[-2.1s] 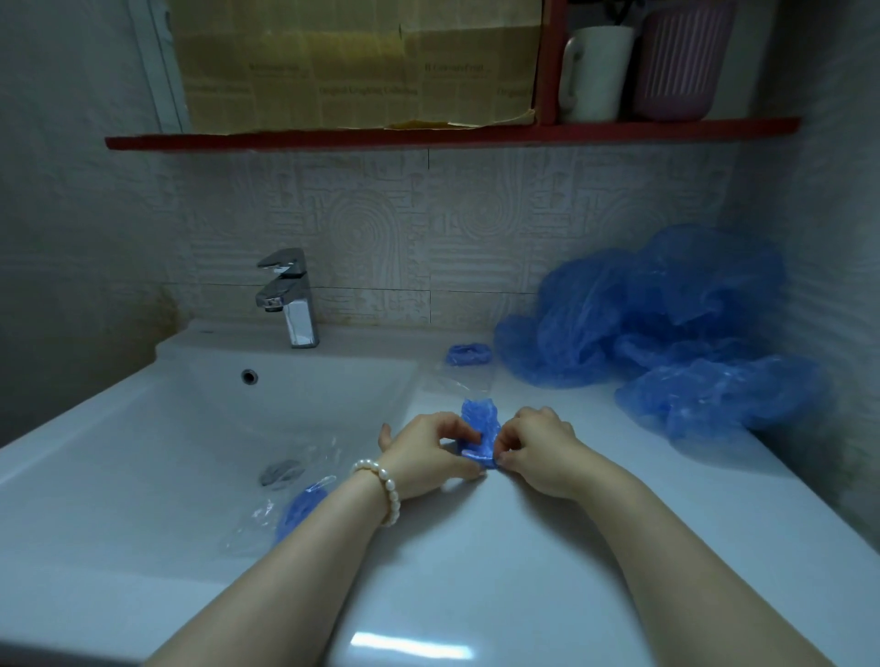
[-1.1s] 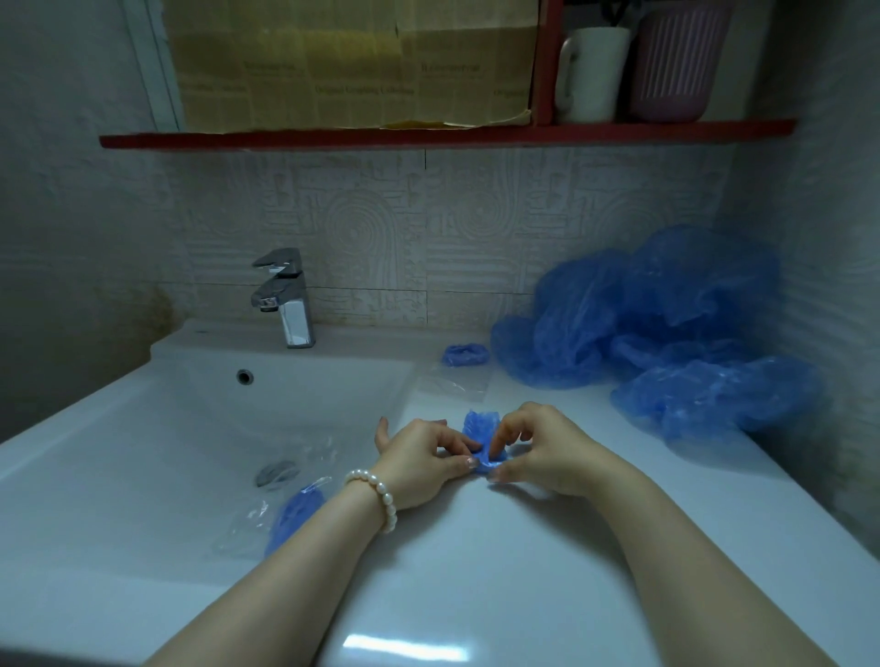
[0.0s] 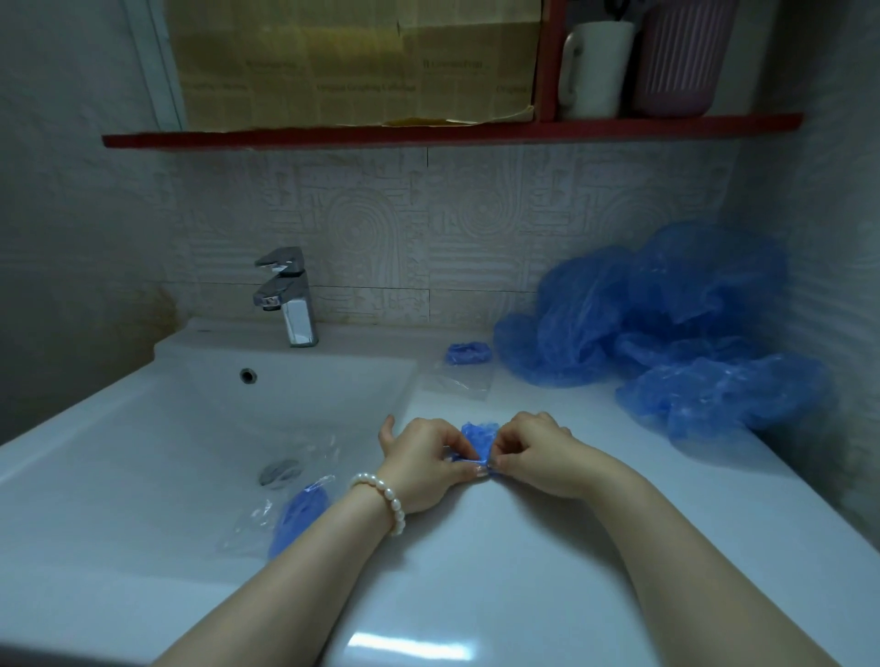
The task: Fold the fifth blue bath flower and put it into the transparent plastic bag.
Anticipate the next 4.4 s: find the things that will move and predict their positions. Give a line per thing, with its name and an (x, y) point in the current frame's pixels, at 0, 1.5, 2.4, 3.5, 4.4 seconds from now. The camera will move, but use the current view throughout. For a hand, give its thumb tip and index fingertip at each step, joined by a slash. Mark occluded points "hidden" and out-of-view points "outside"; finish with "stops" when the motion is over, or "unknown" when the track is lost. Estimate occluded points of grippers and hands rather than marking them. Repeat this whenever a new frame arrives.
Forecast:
blue plastic shower cap, tightly rolled: (478, 444) (479, 462) (473, 435) (501, 388) (534, 369)
small transparent plastic bag: (466, 370) (466, 370) (466, 370) (466, 370) (484, 391)
left hand: (490, 457)/(475, 457) (481, 441)/(477, 444) (491, 453)/(480, 457) (467, 381)/(459, 379) (488, 427)/(466, 406)
right hand: (483, 462)/(496, 469) (479, 456)/(488, 464) (460, 415)/(478, 438) (501, 383)/(509, 382) (536, 366)/(554, 355)

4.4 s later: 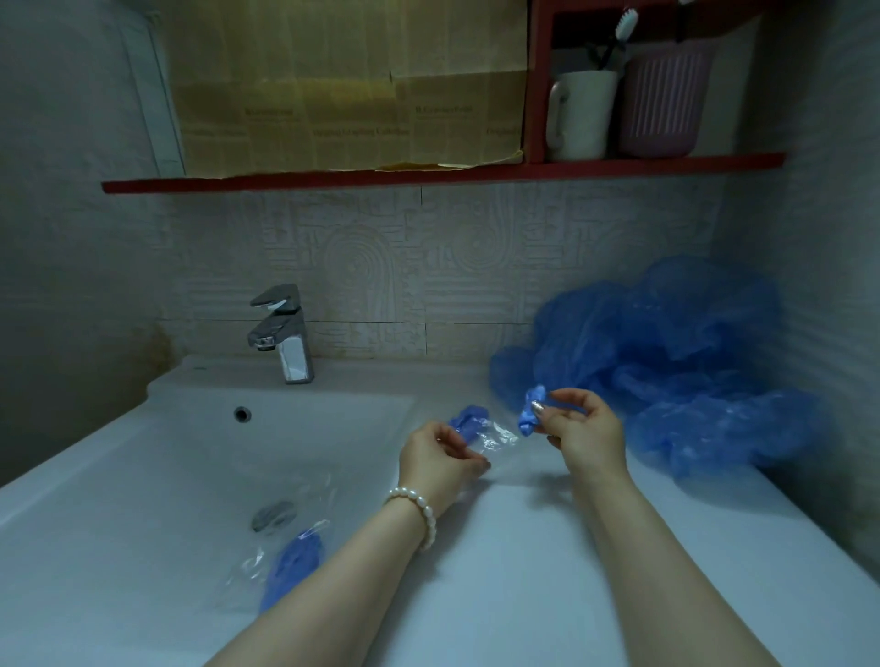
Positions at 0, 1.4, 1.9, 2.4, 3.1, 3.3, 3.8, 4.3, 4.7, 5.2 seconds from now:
blue plastic shower cap, tightly rolled: (531, 410) (499, 422) (519, 393) (502, 421) (478, 418) (454, 421) (477, 427) (473, 421) (474, 419) (447, 413)
small transparent plastic bag: (481, 432) (461, 431) (508, 415) (468, 426) (462, 426) (449, 428) (470, 432) (479, 439) (479, 445) (460, 429)
left hand: (486, 469)/(463, 448) (513, 456)/(502, 455) (448, 401)/(473, 451) (464, 429)/(466, 424) (494, 437)/(476, 419) (472, 445)/(477, 428) (466, 473)/(458, 419) (487, 453)/(477, 431) (470, 427)/(483, 431) (465, 454)/(450, 407)
right hand: (533, 406)/(551, 396) (507, 431)/(523, 430) (521, 405)/(547, 409) (507, 423)/(530, 425) (490, 424)/(487, 432) (479, 446)/(466, 435) (493, 397)/(501, 416) (481, 446)/(485, 442) (480, 449)/(491, 426) (484, 454)/(501, 424)

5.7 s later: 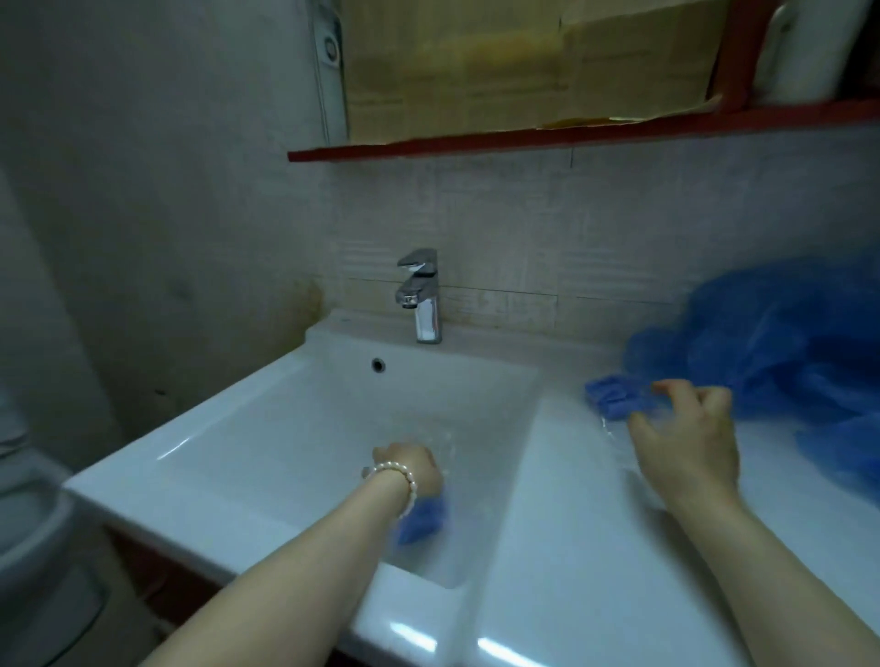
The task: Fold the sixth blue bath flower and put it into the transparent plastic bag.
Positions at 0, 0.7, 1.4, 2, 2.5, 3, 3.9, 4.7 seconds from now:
blue plastic shower cap: (736, 344) (736, 344) (736, 344) (634, 387) (605, 406) (619, 392) (623, 365) (640, 407)
left hand: (441, 486)/(431, 478) (435, 463)/(405, 446) (652, 387)/(632, 373) (587, 335)/(647, 350) (567, 373)/(579, 366) (549, 379)/(565, 369) (601, 361)/(611, 364) (631, 399)/(627, 382)
right hand: (640, 415)/(659, 390) (643, 427)/(636, 408) (689, 400)/(709, 366) (679, 353)/(686, 383) (685, 398)/(693, 371) (689, 371)/(695, 373) (661, 394)/(664, 395) (696, 424)/(656, 406)

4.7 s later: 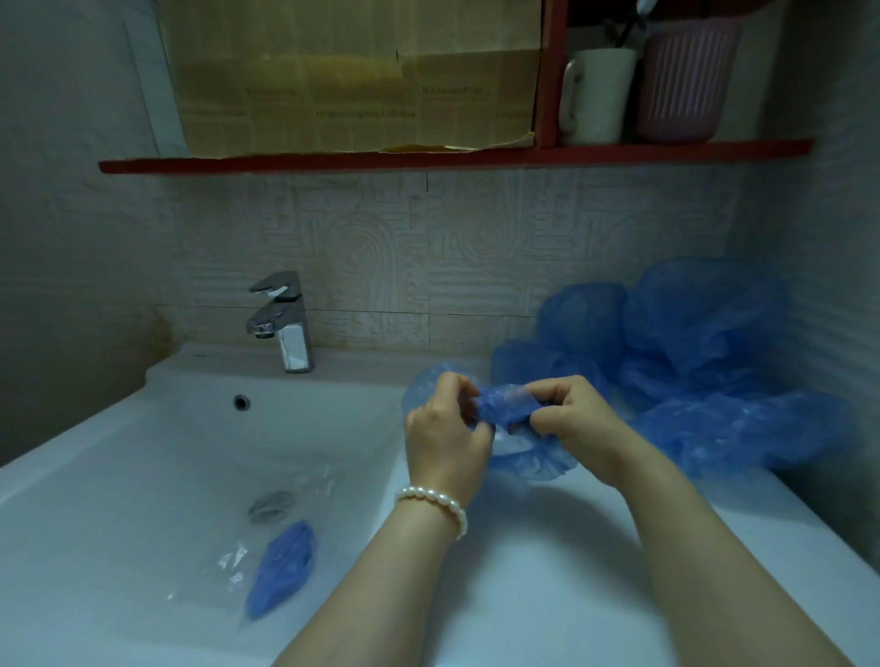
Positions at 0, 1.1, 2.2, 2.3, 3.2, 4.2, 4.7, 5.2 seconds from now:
blue plastic shower cap: (495, 419) (520, 447) (486, 373) (514, 236) (468, 456) (479, 539) (481, 541) (457, 539)
left hand: (485, 414)/(477, 398) (486, 448)/(489, 401) (389, 321)/(392, 323) (360, 271)/(354, 265) (440, 598)/(428, 572) (581, 597)/(543, 477) (606, 602)/(568, 500) (473, 583)/(447, 481)
right hand: (533, 433)/(497, 420) (583, 400)/(604, 411) (595, 323)/(603, 348) (685, 296)/(677, 320) (557, 469)/(580, 465) (550, 461)/(544, 463) (511, 446)/(483, 434) (437, 478)/(454, 452)

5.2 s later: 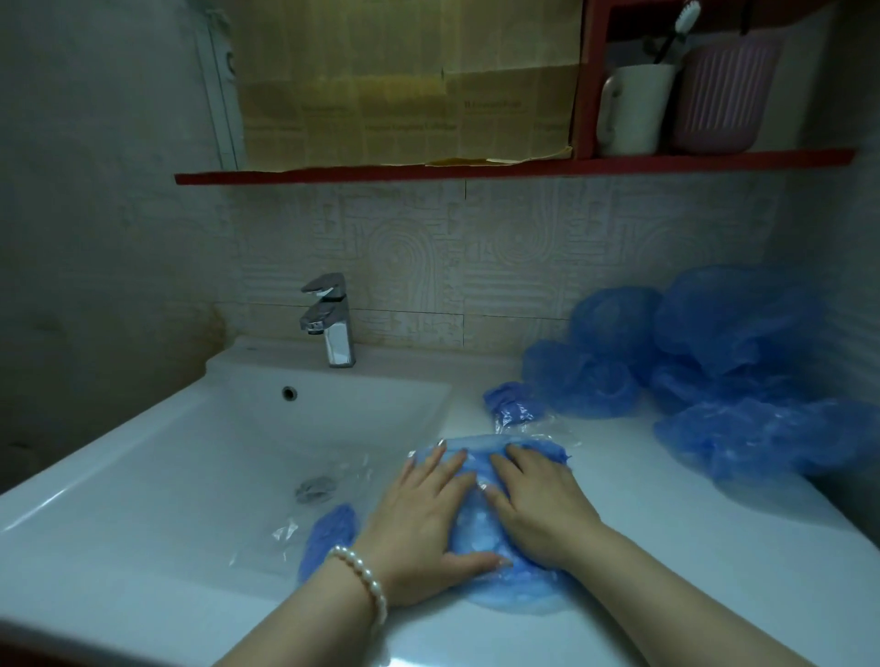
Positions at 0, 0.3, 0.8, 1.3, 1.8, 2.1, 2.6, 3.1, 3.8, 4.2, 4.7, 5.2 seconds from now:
blue plastic shower cap: (492, 523) (508, 533) (515, 541) (511, 531) (499, 473) (519, 467) (503, 494) (480, 503) (527, 478) (507, 494) (502, 498) (502, 504)
left hand: (510, 560)/(484, 470) (491, 615)/(454, 465) (532, 525)/(505, 447) (520, 553)/(519, 485) (505, 470)/(512, 501) (497, 485)/(461, 478) (450, 452)/(441, 491) (442, 438)/(433, 451) (498, 489)/(492, 486) (481, 479)/(444, 499) (480, 502)/(466, 442) (460, 491)/(489, 480)
right hand: (477, 465)/(489, 444) (498, 543)/(486, 459) (484, 550)/(477, 462) (529, 474)/(520, 452) (554, 539)/(524, 492) (545, 452)/(539, 463) (554, 432)/(561, 466) (559, 455)/(567, 444) (546, 475)/(551, 476) (544, 489)/(562, 506) (539, 496)/(536, 445) (557, 497)/(527, 489)

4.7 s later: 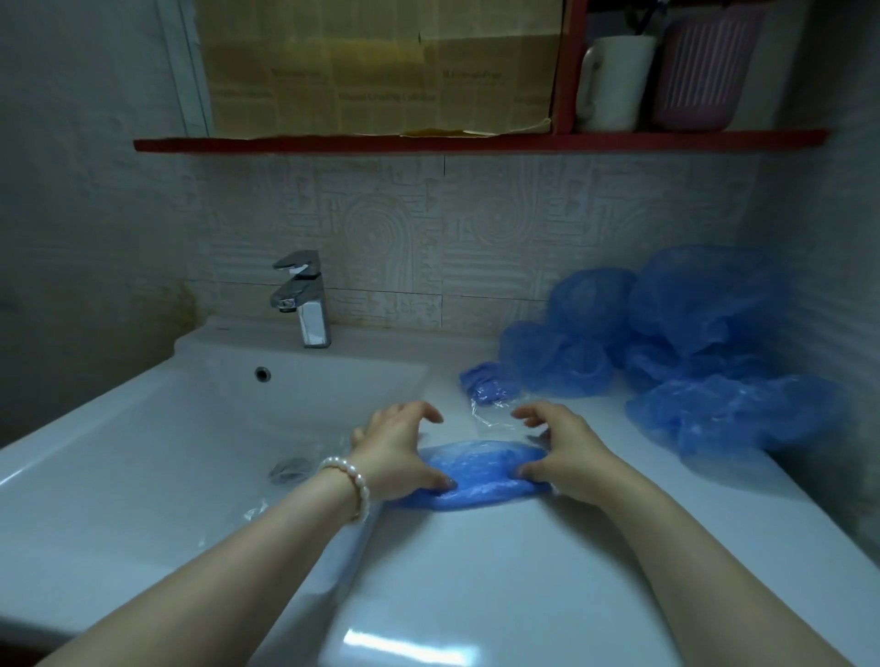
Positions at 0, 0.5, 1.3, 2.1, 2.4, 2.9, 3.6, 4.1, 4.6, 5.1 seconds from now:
blue plastic shower cap: (474, 474) (474, 481) (435, 524) (440, 462) (446, 459) (454, 453) (454, 447) (453, 442) stops
left hand: (453, 479)/(440, 420) (433, 469)/(462, 457) (449, 455)/(454, 459) (450, 434)/(431, 433) (434, 433)/(441, 410) (436, 505)/(442, 487) (461, 495)/(459, 490) (459, 496)/(462, 490) (458, 492)/(455, 487) (451, 483)/(447, 484)
right hand: (511, 473)/(510, 423) (529, 473)/(499, 465) (533, 472)/(484, 457) (463, 498)/(446, 482) (450, 524)/(446, 500) (464, 480)/(475, 497) (461, 515)/(461, 481) (459, 468)/(476, 487) (460, 466)/(460, 473) (455, 481)/(458, 469)

